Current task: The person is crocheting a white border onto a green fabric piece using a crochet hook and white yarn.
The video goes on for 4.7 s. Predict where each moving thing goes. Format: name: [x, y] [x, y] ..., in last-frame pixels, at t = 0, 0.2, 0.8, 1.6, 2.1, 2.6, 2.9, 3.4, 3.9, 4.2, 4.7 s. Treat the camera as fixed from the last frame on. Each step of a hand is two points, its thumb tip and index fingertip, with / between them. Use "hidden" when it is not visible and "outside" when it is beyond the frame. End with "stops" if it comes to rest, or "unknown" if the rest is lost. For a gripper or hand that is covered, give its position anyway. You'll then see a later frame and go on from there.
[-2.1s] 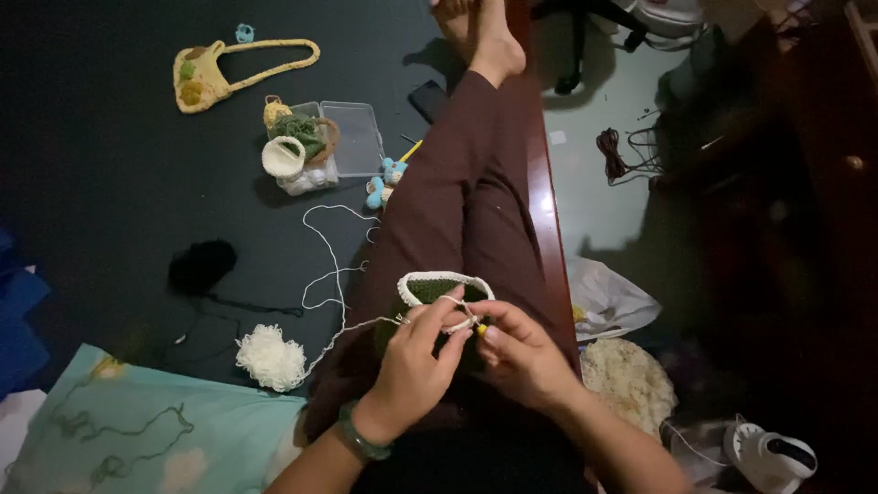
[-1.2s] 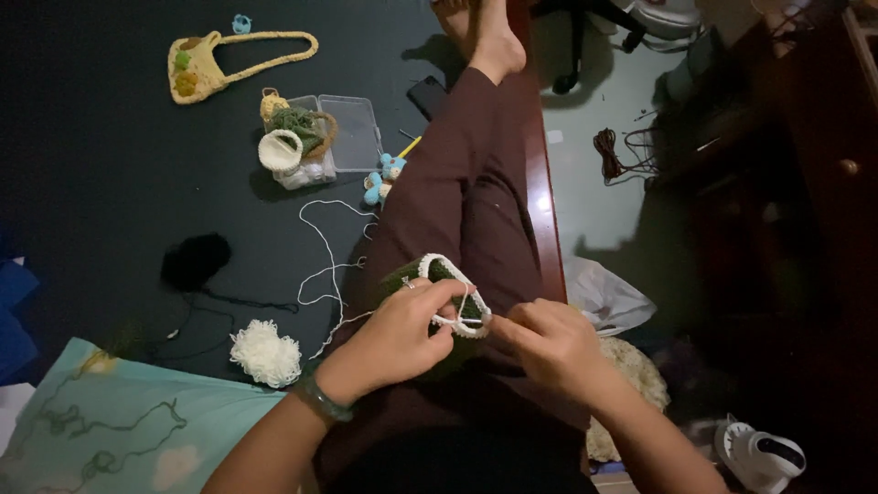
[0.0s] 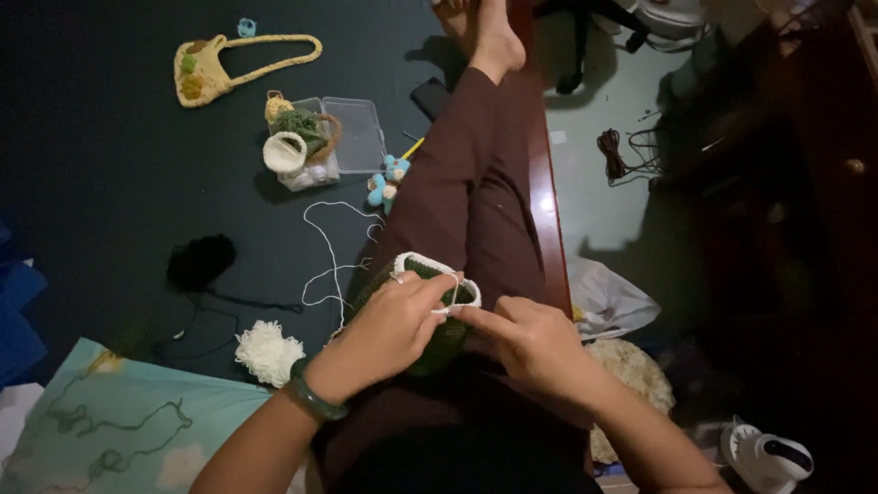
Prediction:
yellow-handled crochet hook: [468, 323] [465, 322] [455, 321] [472, 327] [478, 313] [483, 317] [503, 322] [470, 308] hidden hidden hidden
left hand: [440, 317]/[458, 279] [445, 316]/[460, 280] [438, 317]/[431, 275] [457, 327]/[455, 287] [458, 326]/[461, 290] [444, 326]/[468, 296] [455, 322]/[472, 293] [438, 306]/[464, 281] [444, 318]/[462, 295] [446, 318]/[457, 290] [443, 315]/[457, 286]
right hand: [494, 327]/[457, 311] [478, 335]/[457, 311] [460, 331]/[456, 311] [480, 337]/[464, 310] [511, 317]/[482, 307] [513, 319]/[487, 312] [520, 329]/[495, 312] [498, 319]/[467, 301] [503, 319]/[462, 316] [498, 325]/[463, 312] [488, 349]/[459, 308]

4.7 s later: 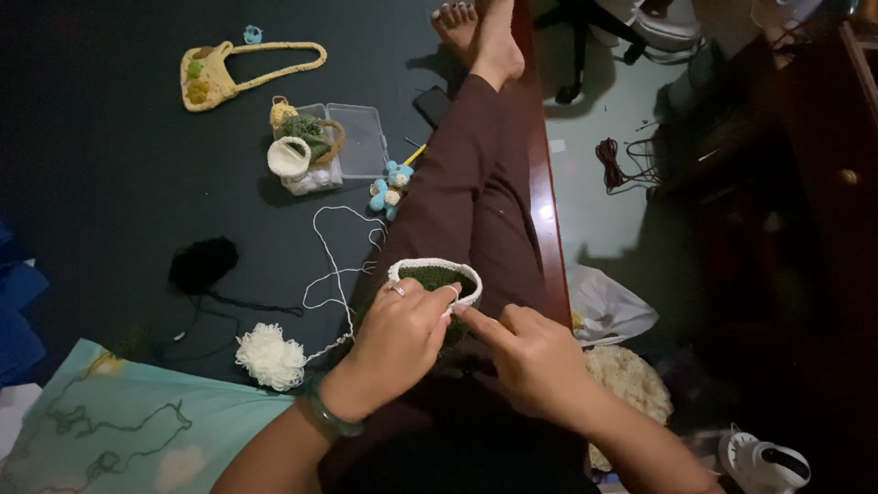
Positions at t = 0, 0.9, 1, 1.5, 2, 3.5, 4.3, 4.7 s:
yellow-handled crochet hook: hidden [469, 325] [472, 324] [470, 331] [475, 326] [517, 321] [477, 319] [492, 320]
left hand: [445, 317]/[459, 289] [442, 329]/[448, 305] [442, 328]/[451, 307] [454, 330]/[457, 298] [459, 327]/[455, 284] [460, 337]/[472, 293] [440, 317]/[456, 280] [448, 321]/[453, 285]
right hand: [489, 351]/[461, 310] [485, 338]/[476, 318] [501, 341]/[478, 321] [477, 341]/[477, 315] [484, 334]/[490, 318] [522, 332]/[527, 296] [499, 330]/[467, 308] [495, 329]/[465, 317]

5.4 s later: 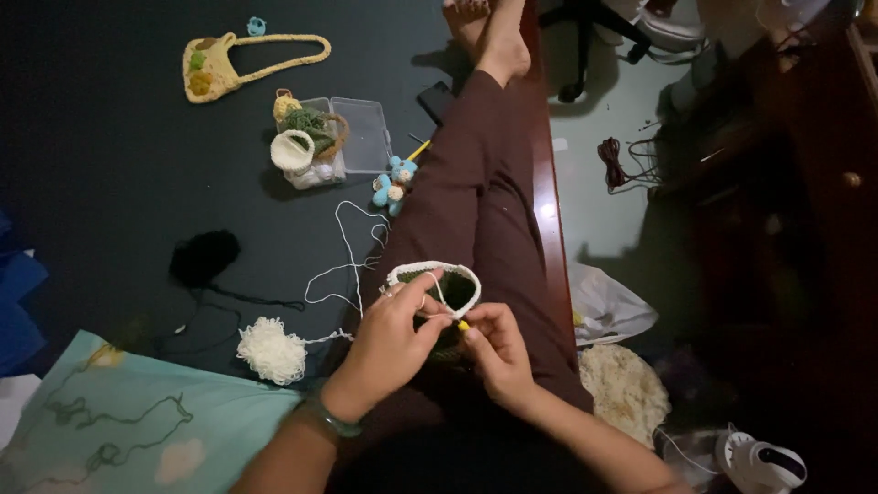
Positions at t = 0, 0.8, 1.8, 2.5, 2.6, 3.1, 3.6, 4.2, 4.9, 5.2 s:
green crochet piece with white border: [439, 299] [440, 299] [444, 299] [447, 297] [448, 297] [451, 297] [459, 293] [457, 300] [439, 295] [443, 296]
yellow-handled crochet hook: [462, 325] [479, 329] [486, 333] [491, 331] [498, 329] [509, 331] [507, 333] [492, 327] [456, 334] [465, 335]
left hand: [442, 321]/[439, 274] [444, 334]/[455, 286] [457, 338]/[461, 291] [463, 338]/[471, 291] [465, 333]/[471, 287] [460, 344]/[485, 300] [450, 329]/[480, 291] [445, 322]/[462, 286] [439, 324]/[437, 285] [442, 333]/[447, 286]
right hand: [470, 337]/[471, 317] [497, 341]/[487, 327] [495, 345]/[495, 335] [501, 342]/[499, 330] [515, 340]/[506, 328] [529, 334]/[518, 327] [525, 345]/[514, 334] [504, 334]/[501, 328] [465, 340]/[461, 340] [471, 350]/[469, 337]

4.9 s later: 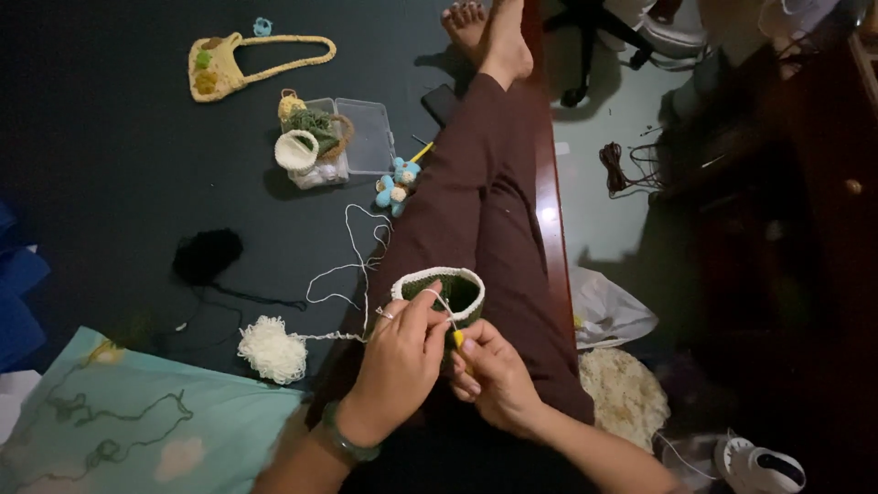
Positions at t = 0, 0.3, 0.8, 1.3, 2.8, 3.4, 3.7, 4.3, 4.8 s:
green crochet piece with white border: [442, 298] [446, 299] [446, 300] [446, 299] [450, 301] [454, 304] [453, 298] [461, 305] [463, 306]
yellow-handled crochet hook: [458, 336] [467, 338] [491, 345] [474, 340] [510, 333] [522, 345] [496, 342] [481, 329] [474, 329]
left hand: [441, 327]/[440, 287] [444, 336]/[450, 289] [450, 337]/[465, 299] [460, 340]/[459, 293] [468, 343]/[484, 289] [469, 348]/[497, 300] [465, 340]/[487, 288] [446, 325]/[475, 289] [447, 333]/[475, 283]
right hand: [467, 343]/[463, 343] [473, 353]/[471, 340] [502, 354]/[494, 351] [481, 352]/[475, 339] [523, 337]/[519, 330] [536, 354]/[532, 349] [500, 354]/[489, 318] [502, 345]/[471, 327] [496, 348]/[474, 328]

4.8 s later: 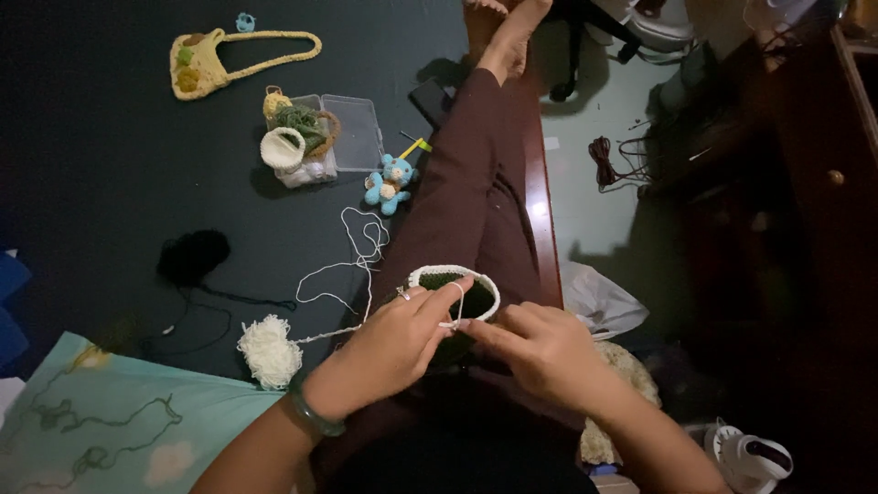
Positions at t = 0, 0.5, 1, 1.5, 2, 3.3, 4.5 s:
green crochet piece with white border: [456, 302] [441, 284] [425, 279] [449, 305] [451, 296] [432, 304] [447, 301]
yellow-handled crochet hook: [467, 325] [461, 324] [455, 324] [458, 325] [461, 326] [477, 345] hidden
left hand: [440, 329]/[467, 278] [454, 329]/[473, 276] [443, 325]/[433, 273] [436, 342]/[453, 283] [454, 343]/[453, 295] [445, 344]/[470, 309] [435, 332]/[462, 303]
right hand: [489, 343]/[466, 323] [486, 357]/[467, 312] [463, 329]/[460, 310] [498, 352]/[463, 325] [477, 350]/[461, 321] [484, 354]/[468, 334] [498, 354]/[464, 331]

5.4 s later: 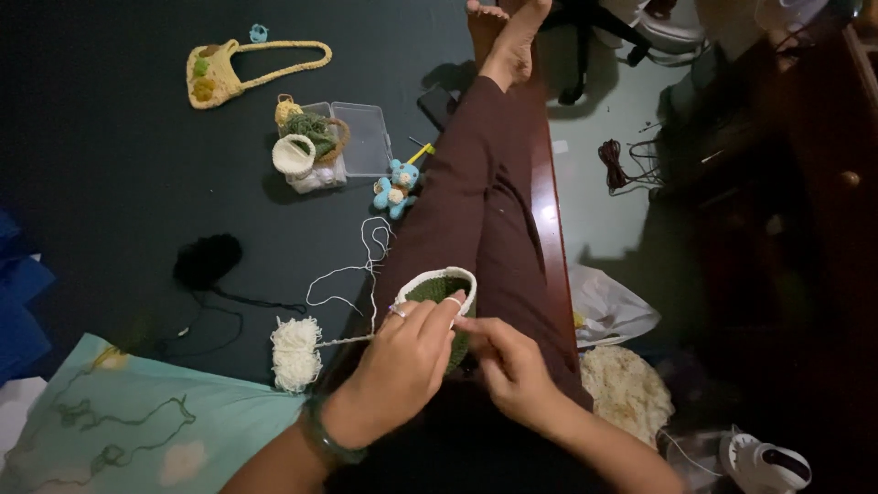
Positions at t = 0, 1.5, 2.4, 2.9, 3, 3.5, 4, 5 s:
green crochet piece with white border: [439, 299] [452, 305] [453, 307] [454, 318] [455, 318] [456, 321] [460, 311] [445, 308]
yellow-handled crochet hook: hidden [491, 335] [484, 351] [483, 339] [485, 337] hidden hidden [470, 341]
left hand: [449, 334]/[466, 295] [445, 345]/[465, 305] [441, 351]/[467, 322] [437, 340]/[459, 319] [442, 339]/[461, 314] [443, 336]/[461, 312] [452, 341]/[469, 314] [442, 342]/[458, 321]
right hand: [487, 364]/[457, 326] [486, 343]/[492, 320] [495, 362]/[477, 341] [495, 349]/[470, 335] [497, 344]/[471, 326] [497, 355]/[470, 327] [499, 357]/[469, 329] [500, 369]/[464, 335]

